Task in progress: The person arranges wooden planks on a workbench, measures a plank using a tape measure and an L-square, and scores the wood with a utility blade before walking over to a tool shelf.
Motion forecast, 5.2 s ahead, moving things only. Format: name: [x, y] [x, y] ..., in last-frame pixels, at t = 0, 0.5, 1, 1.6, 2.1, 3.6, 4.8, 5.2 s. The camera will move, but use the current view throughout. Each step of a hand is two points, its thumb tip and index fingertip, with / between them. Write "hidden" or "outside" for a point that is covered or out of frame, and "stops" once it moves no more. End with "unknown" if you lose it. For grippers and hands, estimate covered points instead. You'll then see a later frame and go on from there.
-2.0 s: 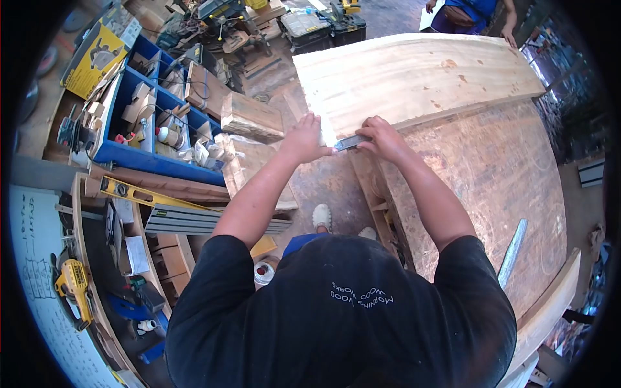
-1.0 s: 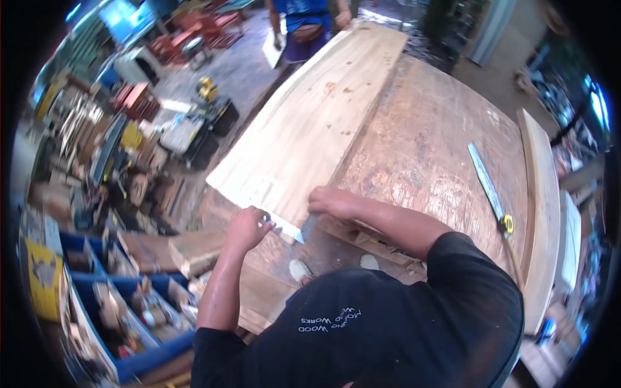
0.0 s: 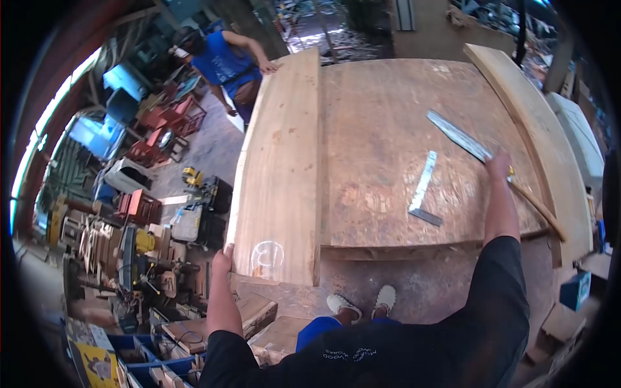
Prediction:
yellow and black tape measure: [509, 172] [491, 148] [262, 253] [257, 330] [237, 321] [249, 248] [276, 315] [280, 314]
wide pale wooden plank with circled chalk mark: [281, 160] [283, 174] stops
left hand: [232, 244]/[223, 250] [258, 234]/[250, 224] [299, 251]/[306, 245] [274, 250]/[272, 244] [288, 235]/[289, 246] [297, 151]/[297, 136] [309, 205]/[314, 178] [310, 205]/[314, 178]
right hand: [486, 158]/[497, 148] [483, 146]/[489, 142] [288, 268]/[313, 235] [291, 328]/[306, 315] [276, 325]/[282, 324] [281, 237]/[281, 243] [298, 306]/[308, 309] [298, 308]/[307, 310]

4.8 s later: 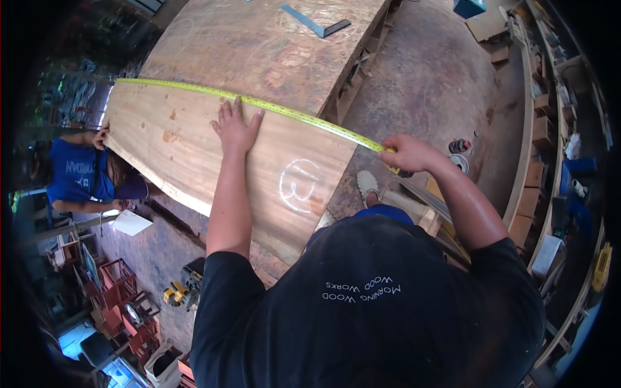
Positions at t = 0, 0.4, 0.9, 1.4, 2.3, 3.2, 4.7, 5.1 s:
metal L-square with dark handle: [313, 26] [313, 26] [313, 26] [313, 26] [308, 24] [348, 139] stops
yellow and black tape measure: [398, 163] [396, 160] [399, 158] [402, 165] [385, 158] [392, 152] stops
left hand: [261, 113]/[236, 98] [261, 113]/[235, 98] [288, 132]/[265, 117] [366, 169]/[367, 166] [359, 147]/[362, 143] [364, 143]/[364, 143] stops
right hand: [383, 157]/[386, 156] [385, 157]/[387, 156] [386, 153]/[390, 155] [380, 155]/[388, 163] [332, 33]/[323, 28] [337, 111]/[336, 129] stops

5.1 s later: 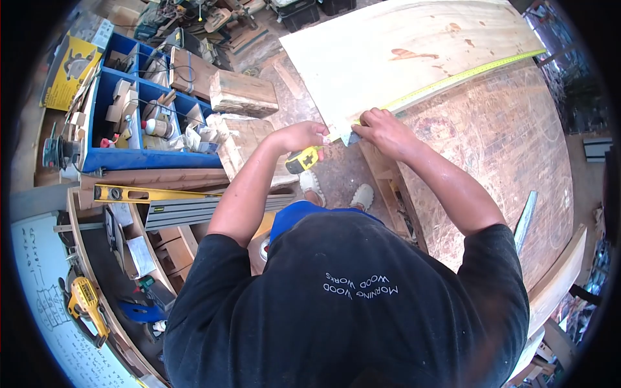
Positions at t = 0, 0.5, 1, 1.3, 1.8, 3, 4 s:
metal L-square with dark handle: [344, 132] [390, 116] [452, 243] [434, 308] [458, 331] [470, 326] [340, 147]
yellow and black tape measure: [303, 160] [310, 171] [362, 175] [437, 165] [501, 204] [466, 267] [465, 261]
left hand: [329, 142]/[329, 144] [333, 151]/[333, 157] [391, 154]/[391, 157] [452, 142]/[449, 143] [510, 170]/[504, 172] [483, 244]/[477, 223] [333, 179]/[324, 149]
right hand: [370, 137]/[357, 126] [398, 165]/[396, 150] [416, 265]/[429, 259] [402, 309]/[413, 308] [424, 327]/[434, 325] [440, 324]/[448, 321] [378, 180]/[373, 163]

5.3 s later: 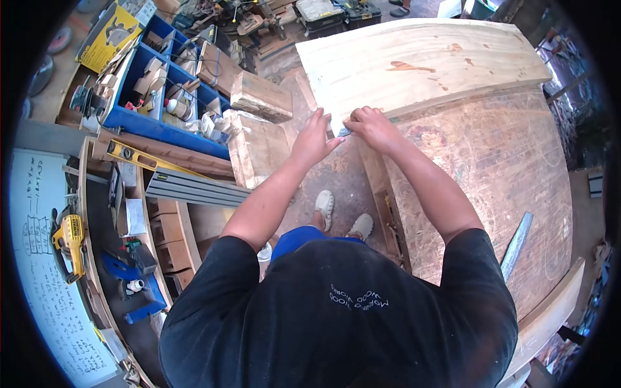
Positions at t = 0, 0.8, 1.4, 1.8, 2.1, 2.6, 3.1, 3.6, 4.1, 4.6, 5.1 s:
right hand: [355, 133]/[348, 123] [365, 131]/[360, 119] stops

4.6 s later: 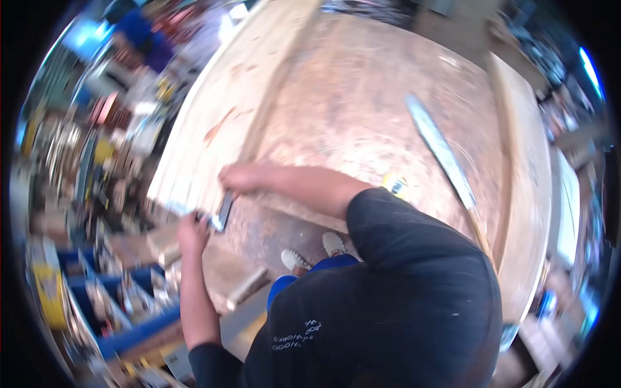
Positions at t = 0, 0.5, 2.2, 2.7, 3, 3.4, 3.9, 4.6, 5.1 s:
metal L-square with dark handle: [212, 219] [207, 218] hidden [440, 343] [455, 368] [479, 379] [512, 365] [477, 344] [417, 368]
right hand: [235, 200]/[228, 191] [241, 221]/[246, 197] unknown

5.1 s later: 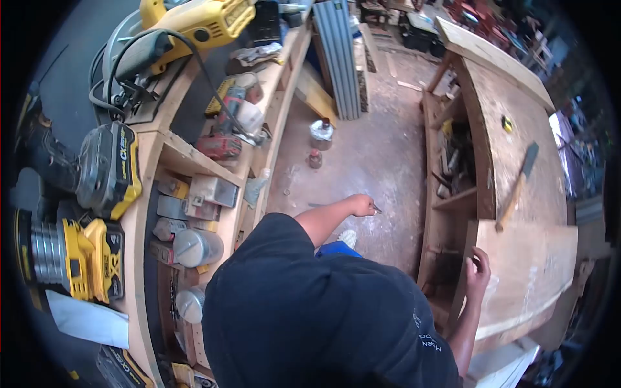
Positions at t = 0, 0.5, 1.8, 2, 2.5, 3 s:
metal L-square with dark handle: [372, 208] [331, 165] [289, 173] [283, 185] [284, 184] [298, 197]
left hand: [374, 215]/[369, 209] [334, 172]/[328, 173] [297, 179]/[295, 182] [290, 190]/[288, 192] [292, 187]/[289, 191] [305, 199]/[304, 203]
right hand: [470, 261]/[475, 250] [349, 110]/[345, 102] [252, 49]/[252, 51] [258, 53]/[257, 51] [249, 19]/[245, 27] [251, 45]/[248, 48]

